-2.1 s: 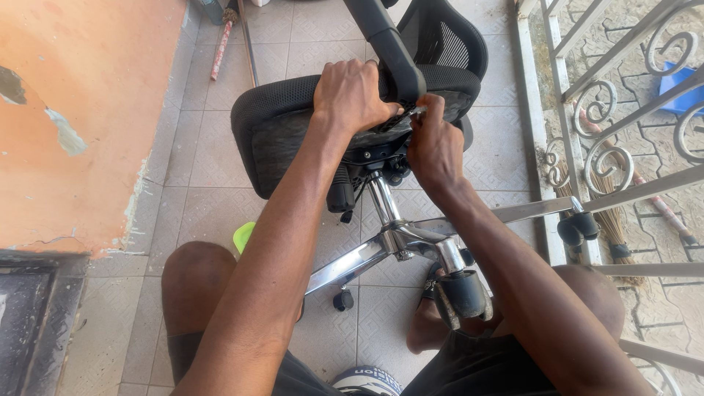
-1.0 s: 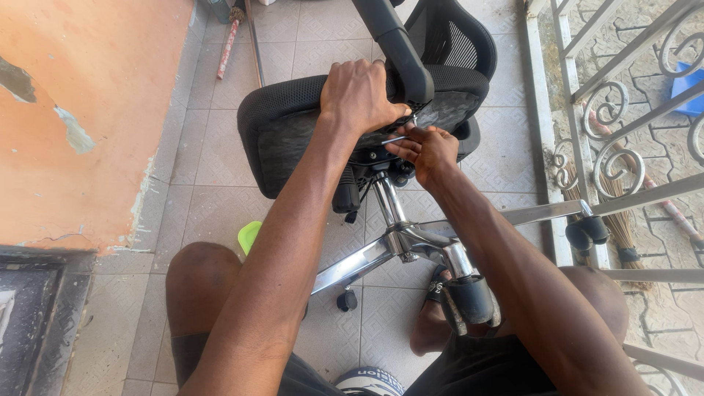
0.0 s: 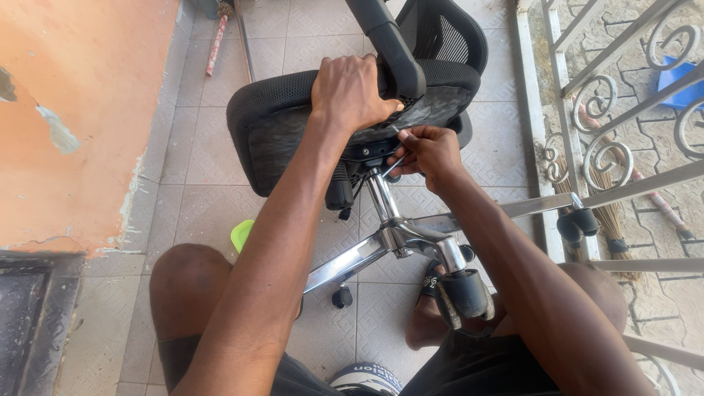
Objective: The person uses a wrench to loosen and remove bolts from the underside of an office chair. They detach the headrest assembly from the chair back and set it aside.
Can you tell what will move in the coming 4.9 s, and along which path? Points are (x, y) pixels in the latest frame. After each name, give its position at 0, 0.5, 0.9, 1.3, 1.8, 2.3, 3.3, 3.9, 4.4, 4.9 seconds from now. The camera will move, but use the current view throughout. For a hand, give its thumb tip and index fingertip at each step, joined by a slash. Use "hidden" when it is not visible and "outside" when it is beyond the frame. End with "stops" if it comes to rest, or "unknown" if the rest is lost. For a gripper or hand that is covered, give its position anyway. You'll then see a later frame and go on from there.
silver Allen wrench: (396, 163) (381, 161) (326, 169) (228, 190) (211, 212) hidden hidden (384, 130) (411, 141) (383, 138)
small metal bolt: (395, 129) (370, 134) (298, 147) (152, 181) (164, 202) hidden hidden hidden hidden hidden
left hand: (395, 111)/(364, 85) (364, 129)/(360, 140) (292, 149)/(293, 168) (150, 174)/(164, 188) (164, 202)/(159, 213) (136, 161)/(143, 167) (195, 167)/(194, 159) (336, 129)/(333, 133) (377, 151)/(375, 137) (375, 139)/(376, 140)
right hand: (404, 130)/(401, 136) (374, 134)/(368, 137) (302, 141)/(303, 145) (198, 169)/(201, 171) (162, 190)/(178, 204) (231, 238)/(241, 233) (221, 210)/(223, 218) (374, 117)/(371, 120) (427, 125)/(422, 128) (392, 130)/(380, 138)

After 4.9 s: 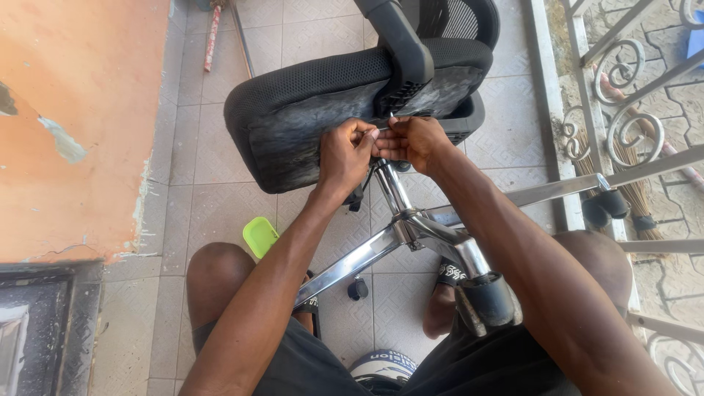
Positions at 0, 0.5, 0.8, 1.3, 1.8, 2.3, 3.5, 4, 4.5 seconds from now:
black office chair: (374, 132) (374, 132) (374, 132) (373, 138) (371, 140) (366, 143) (380, 151) stops
left hand: (376, 130)/(378, 130) (382, 120)/(385, 119) (403, 120)/(385, 112) (367, 107)/(321, 77) (356, 111)/(319, 87) (348, 115)/(311, 96) (350, 128)/(317, 107) (328, 137)/(287, 124) (342, 134)/(305, 119)
right hand: (394, 118)/(382, 127) (400, 115)/(390, 118) (400, 116)/(387, 117) (425, 106)/(411, 117) (463, 94)/(450, 99) (434, 123)/(435, 138) (479, 142)/(466, 126) (490, 136)/(472, 118) (503, 137)/(480, 126)

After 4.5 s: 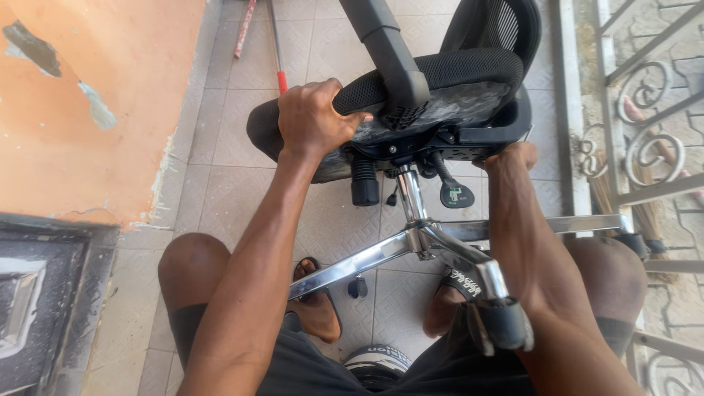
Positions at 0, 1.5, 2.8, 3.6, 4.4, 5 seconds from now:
black office chair: (398, 145) (428, 148) stops
left hand: (372, 117)/(339, 98) (423, 149)/(418, 145) (441, 132)/(437, 133) (428, 138)/(424, 137) (420, 132)/(420, 136) (418, 135)/(419, 140)
right hand: (524, 142)/(501, 129) (449, 130)/(433, 140) (452, 134)/(448, 131) (453, 128)/(437, 132) (432, 123)/(420, 140) (425, 130)/(411, 145)

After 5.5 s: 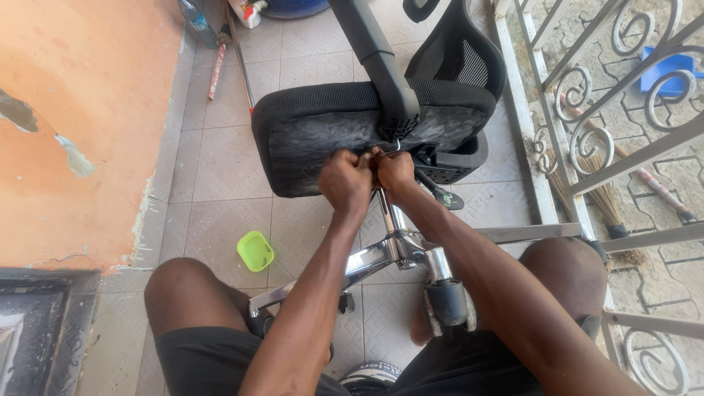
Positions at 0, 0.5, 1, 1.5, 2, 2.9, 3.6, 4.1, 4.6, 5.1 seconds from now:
silver Allen wrench: (392, 152) (391, 153) (391, 152) (399, 149) (404, 149) (417, 140) (413, 139) (403, 136) (396, 141) (399, 148)
left hand: (367, 153)/(358, 160) (416, 132)/(363, 97) (416, 135)/(368, 110) (415, 134)/(367, 109) (414, 132)/(370, 104) (401, 125)/(365, 105) (400, 123)/(367, 104) (399, 123)/(367, 105) (399, 124)/(370, 101) (399, 125)/(363, 92)
right hand: (376, 150)/(371, 164) (377, 148)/(364, 157) (375, 154)/(370, 159) (393, 166)/(396, 169) (406, 160)/(411, 160) (438, 127)/(431, 145) (430, 128)/(413, 139) (411, 126)/(398, 135) (399, 130)/(389, 143) (366, 157)/(366, 159)

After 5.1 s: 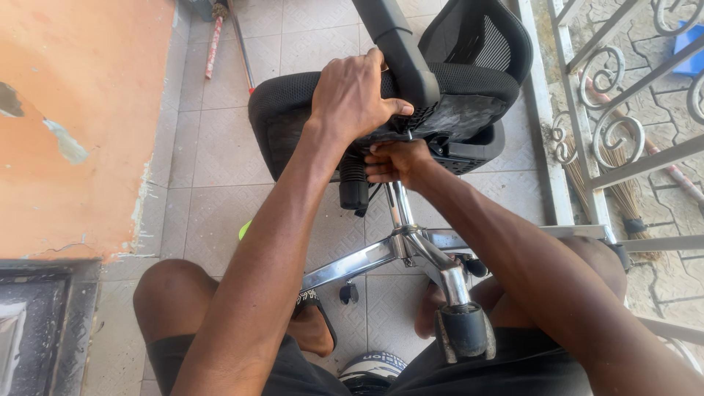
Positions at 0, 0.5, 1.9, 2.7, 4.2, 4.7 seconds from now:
left hand: (411, 114)/(371, 75) (413, 111)/(375, 61) (438, 66)/(405, 68) (427, 12)/(418, 24) (414, 21)/outside (417, 29)/(411, 5)
right hand: (373, 145)/(373, 148) (411, 143)/(414, 154) (420, 137)/(439, 136) (422, 121)/(397, 139) (384, 150)/(381, 151) (409, 160)/(412, 151)

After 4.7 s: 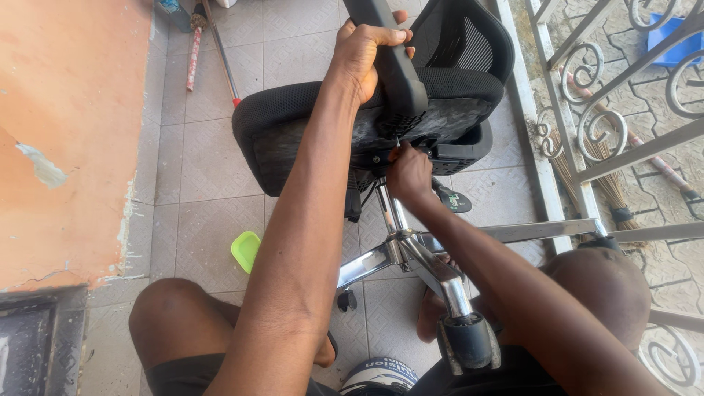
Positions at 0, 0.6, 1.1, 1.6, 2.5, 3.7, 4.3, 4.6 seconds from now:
silver Allen wrench: (398, 144) (402, 146) (404, 138) (409, 140) (385, 149) (417, 144) (407, 138) (405, 137)
right hand: (399, 166)/(402, 157) (405, 149)/(406, 157) (404, 143)/(427, 143) (426, 125)/(415, 140) (365, 144)/(354, 165) (421, 142)/(428, 149) (418, 119)/(410, 154) (413, 129)/(394, 145)

